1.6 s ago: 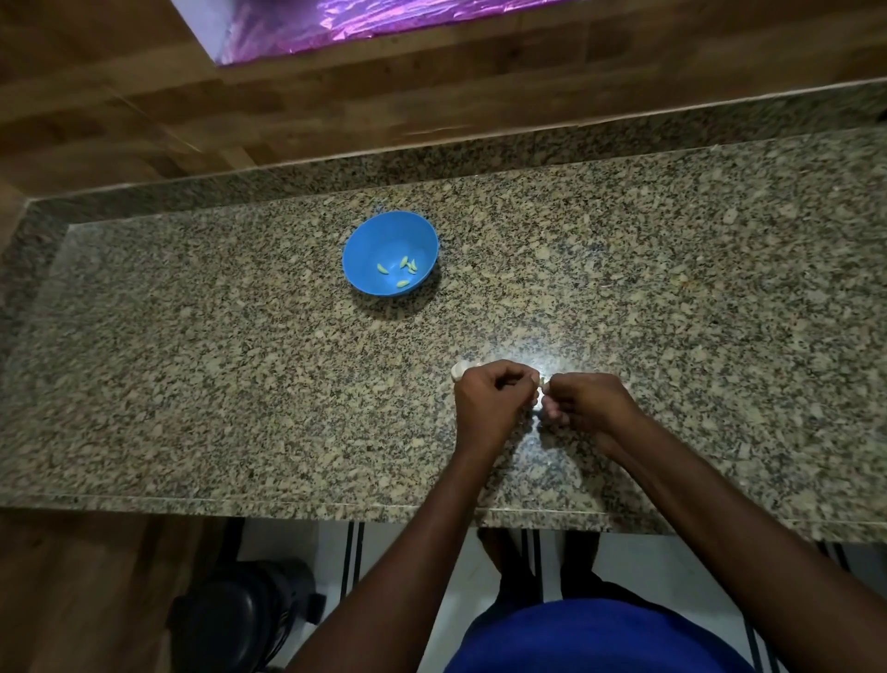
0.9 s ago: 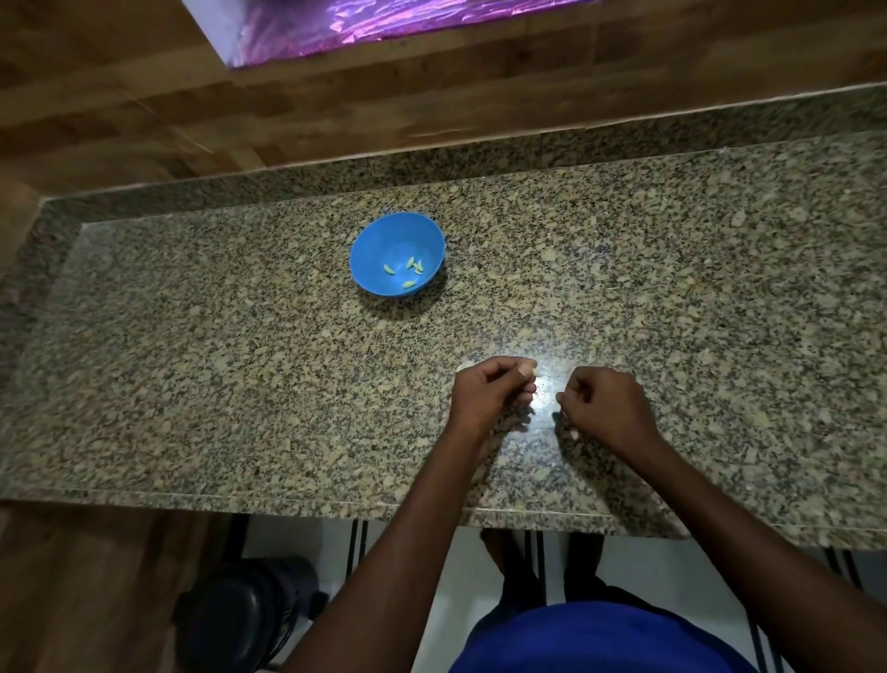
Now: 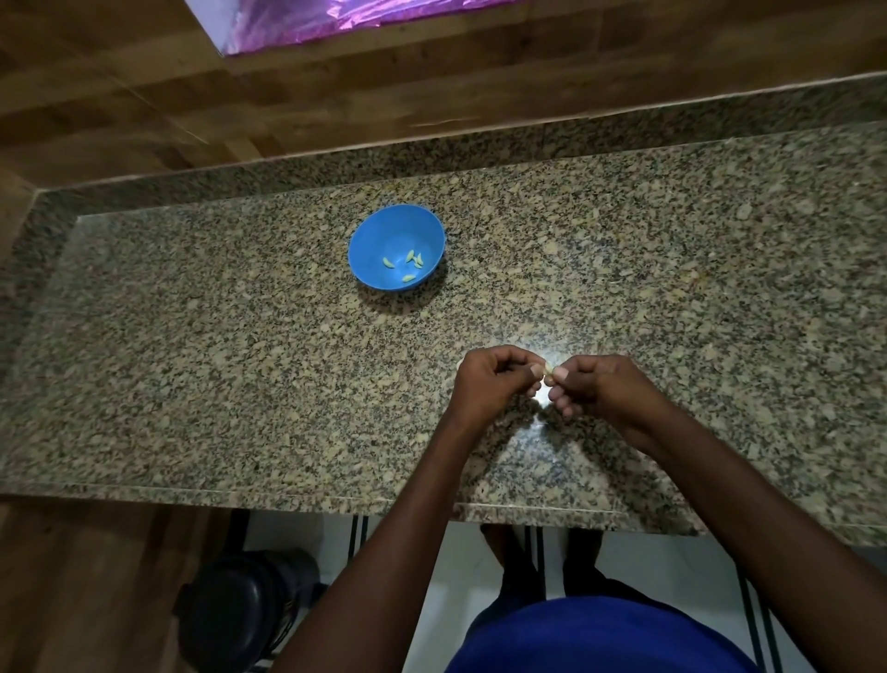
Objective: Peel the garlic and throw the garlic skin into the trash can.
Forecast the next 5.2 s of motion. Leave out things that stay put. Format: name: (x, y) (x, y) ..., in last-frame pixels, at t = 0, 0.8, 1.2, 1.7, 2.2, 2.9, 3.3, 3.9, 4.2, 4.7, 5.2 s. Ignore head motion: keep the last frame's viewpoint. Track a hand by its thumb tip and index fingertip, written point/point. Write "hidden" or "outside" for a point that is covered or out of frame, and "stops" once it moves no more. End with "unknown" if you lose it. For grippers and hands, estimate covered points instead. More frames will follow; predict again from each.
small garlic clove: (549, 376) (516, 336) stops
papery garlic skin scraps: (536, 372) (506, 397) (499, 392) (509, 398) (521, 401) (515, 395) (525, 397) (539, 400) (547, 402) hidden hidden
papery garlic skin scraps: hidden hidden hidden hidden (554, 382) hidden hidden (592, 392) (615, 388) hidden hidden
left hand: (533, 371)/(536, 368) (498, 400)/(504, 400) (493, 395)/(497, 387) (497, 396)/(505, 392) (510, 396)/(519, 388) (506, 391)/(513, 388) (507, 393)/(514, 387) (534, 406)/(540, 406) (535, 394)/(544, 387) (553, 438)/(560, 440) (572, 430)/(578, 436)
right hand: (554, 375)/(552, 387) (535, 344)/(542, 349) (534, 368)/(534, 370) (537, 385)/(525, 387) (562, 383)/(555, 380) (554, 422)/(555, 410) (554, 427)/(550, 413) (599, 393)/(596, 394) (620, 394)/(617, 390) (633, 414)/(629, 412) (646, 427)/(643, 430)

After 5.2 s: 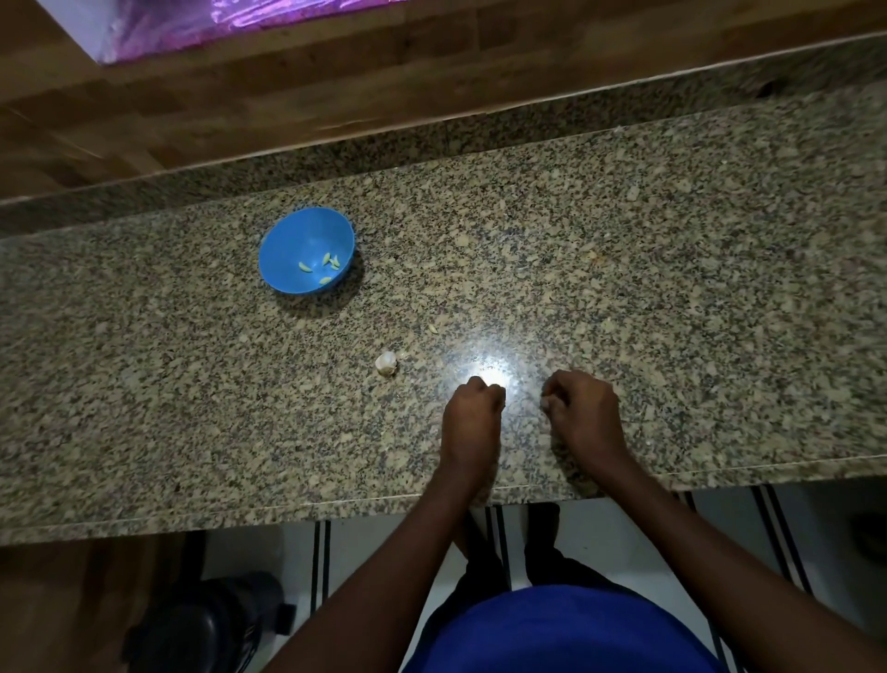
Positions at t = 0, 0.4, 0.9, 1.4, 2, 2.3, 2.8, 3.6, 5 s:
papery garlic skin scraps: hidden hidden (541, 324) (439, 396) (281, 507) outside outside outside hidden
papery garlic skin scraps: hidden hidden hidden (569, 379) (317, 491) outside outside outside hidden
left hand: (489, 412)/(493, 417) (493, 405)/(500, 409) (543, 327)/(548, 326) (523, 354)/(535, 349) (273, 503)/(281, 503) outside outside outside outside
right hand: (553, 401)/(550, 404) (578, 407)/(574, 405) (575, 416)/(566, 414) (573, 378)/(567, 385) (317, 490)/(322, 494) outside outside outside (96, 670)/outside

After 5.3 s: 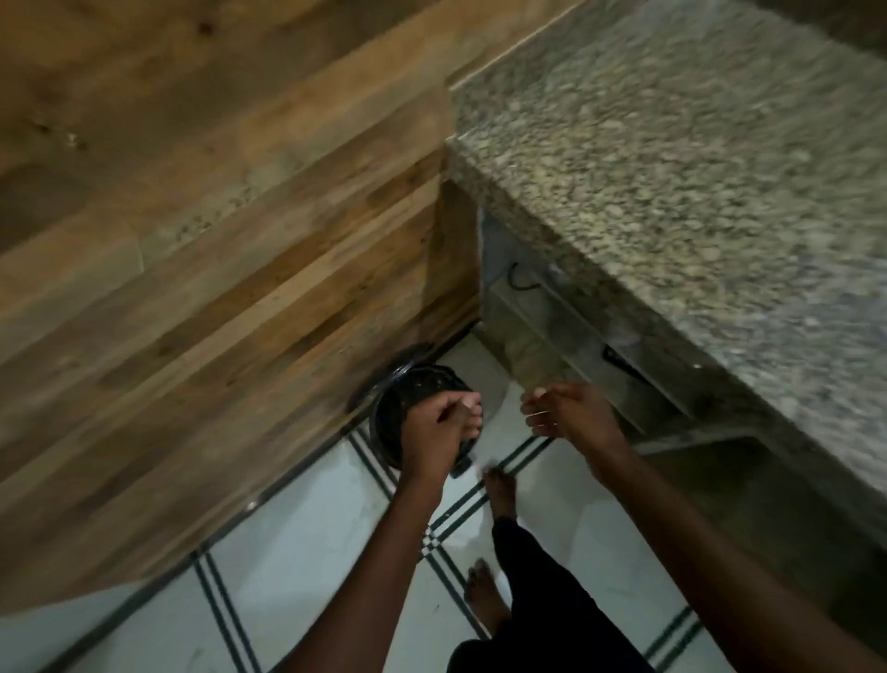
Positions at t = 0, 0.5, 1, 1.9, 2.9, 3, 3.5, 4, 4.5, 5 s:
left hand: (468, 402)/(478, 403) outside outside outside outside outside outside outside outside outside
right hand: (539, 396)/(524, 408) outside outside outside outside outside outside outside outside outside

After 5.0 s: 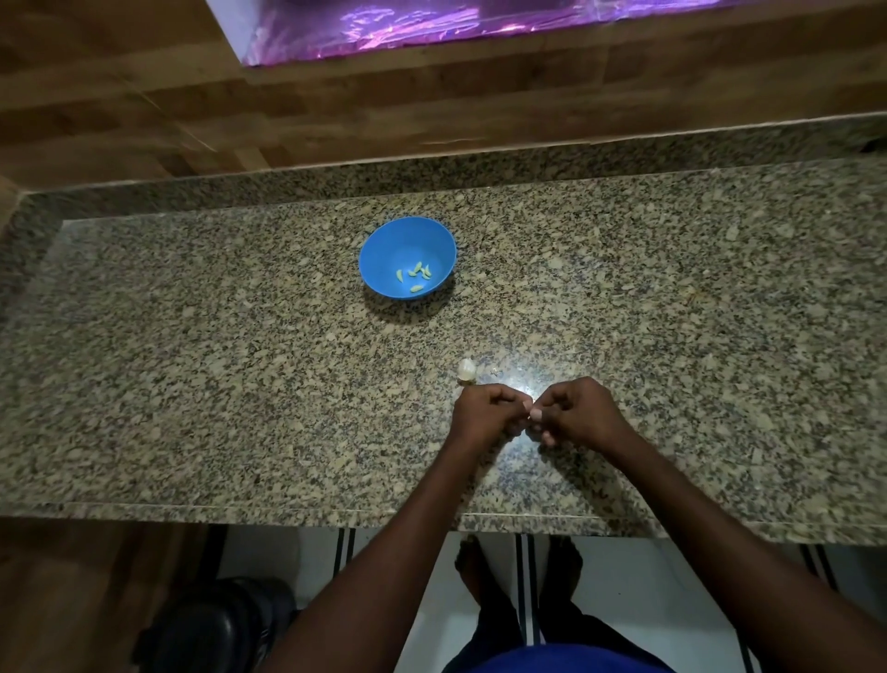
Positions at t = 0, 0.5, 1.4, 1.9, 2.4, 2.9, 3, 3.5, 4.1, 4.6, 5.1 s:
small garlic clove: (531, 412) (542, 407) hidden hidden hidden hidden hidden (527, 402) (541, 398) (542, 396) (544, 390)
left hand: (527, 406)/(527, 407) (492, 409)/(503, 408) (481, 406)/(488, 402) (484, 394)/(489, 400) (482, 398)/(487, 397) (480, 401)/(484, 399) (484, 402)/(491, 404) (524, 399)/(520, 400) (536, 403)/(535, 397) (530, 403)/(536, 397) (537, 393)/(537, 390)
right hand: (531, 412)/(538, 424) (552, 406)/(557, 415) (520, 383)/(526, 380) (534, 384)/(545, 380) (570, 454)/(558, 436) (519, 407)/(534, 419) (523, 395)/(536, 391) (532, 395)/(534, 424) (550, 400)/(561, 406) (550, 394)/(550, 416) (556, 390)/(549, 410)

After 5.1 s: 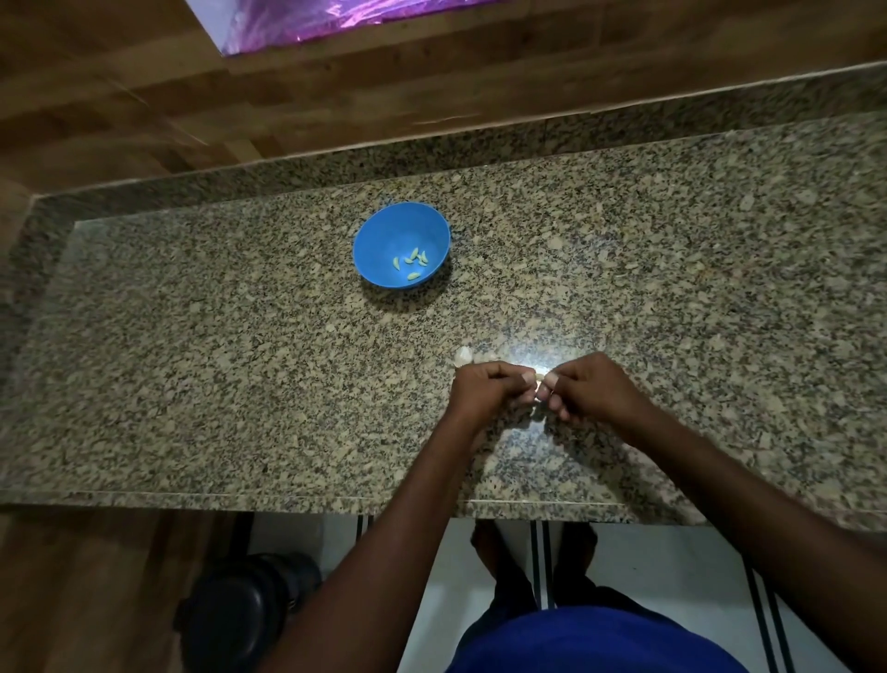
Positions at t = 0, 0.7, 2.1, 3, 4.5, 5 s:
small garlic clove: (541, 377) (553, 375) (566, 387) (554, 356) stops
papery garlic skin scraps: hidden (530, 376) (539, 372) hidden (539, 412) (475, 424)
papery garlic skin scraps: hidden hidden (551, 387) (551, 387) (598, 411) (529, 428)
left hand: (532, 381)/(532, 379) (525, 385)/(530, 381) (534, 370)/(537, 369) (505, 394)/(511, 372) (532, 420)/(538, 415) (479, 429)/(479, 418)
right hand: (551, 378)/(544, 399) (561, 375)/(560, 384) (579, 386)/(573, 395) (575, 430)/(572, 429) (610, 414)/(600, 411) (537, 434)/(532, 436)

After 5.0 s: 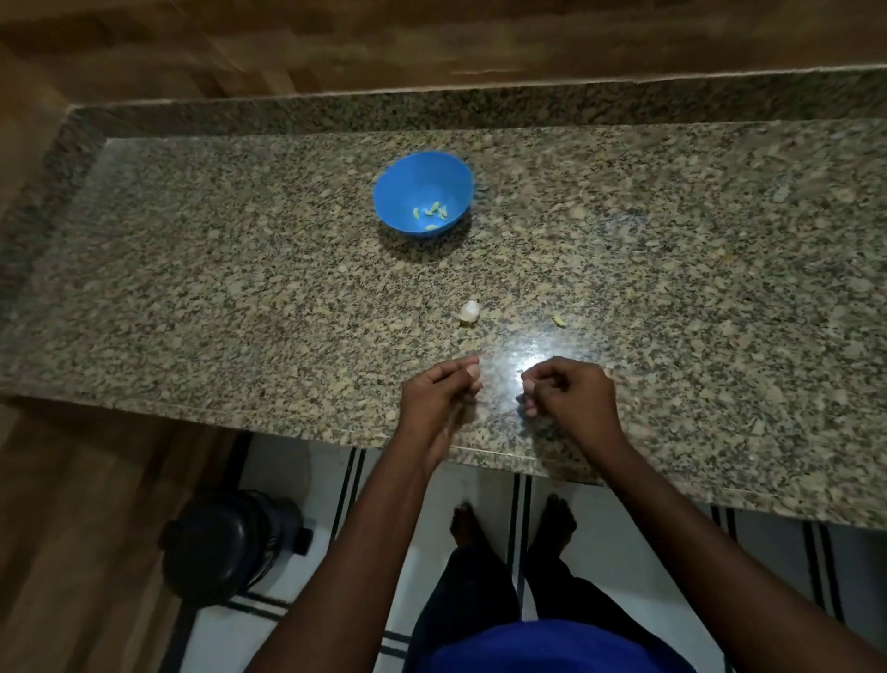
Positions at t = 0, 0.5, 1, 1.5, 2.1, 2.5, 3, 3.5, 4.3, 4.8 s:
small garlic clove: (559, 319) (559, 319) (559, 319) (559, 319) (559, 319) (559, 319) (559, 319) (559, 319) (471, 237) (418, 187)
papery garlic skin scraps: (474, 370) (183, 485) outside (32, 637) (198, 559) hidden hidden hidden hidden hidden
papery garlic skin scraps: (527, 380) (229, 471) outside (62, 604) hidden hidden hidden hidden hidden hidden
left hand: (478, 375)/(479, 366) (184, 486)/(177, 476) outside (28, 639)/(23, 634) (194, 564)/(199, 557) (195, 552)/(198, 554) (17, 558)/(30, 561) (195, 452)/(205, 457) (434, 329)/(437, 321) (443, 309)/(449, 301)
right hand: (534, 388)/(529, 389) (244, 467)/(221, 473) outside (68, 598)/(65, 604) (212, 543)/(205, 544) (214, 533)/(224, 532) (63, 531)/(55, 550) (240, 442)/(230, 457) (554, 323)/(558, 316) (420, 188)/(417, 191)

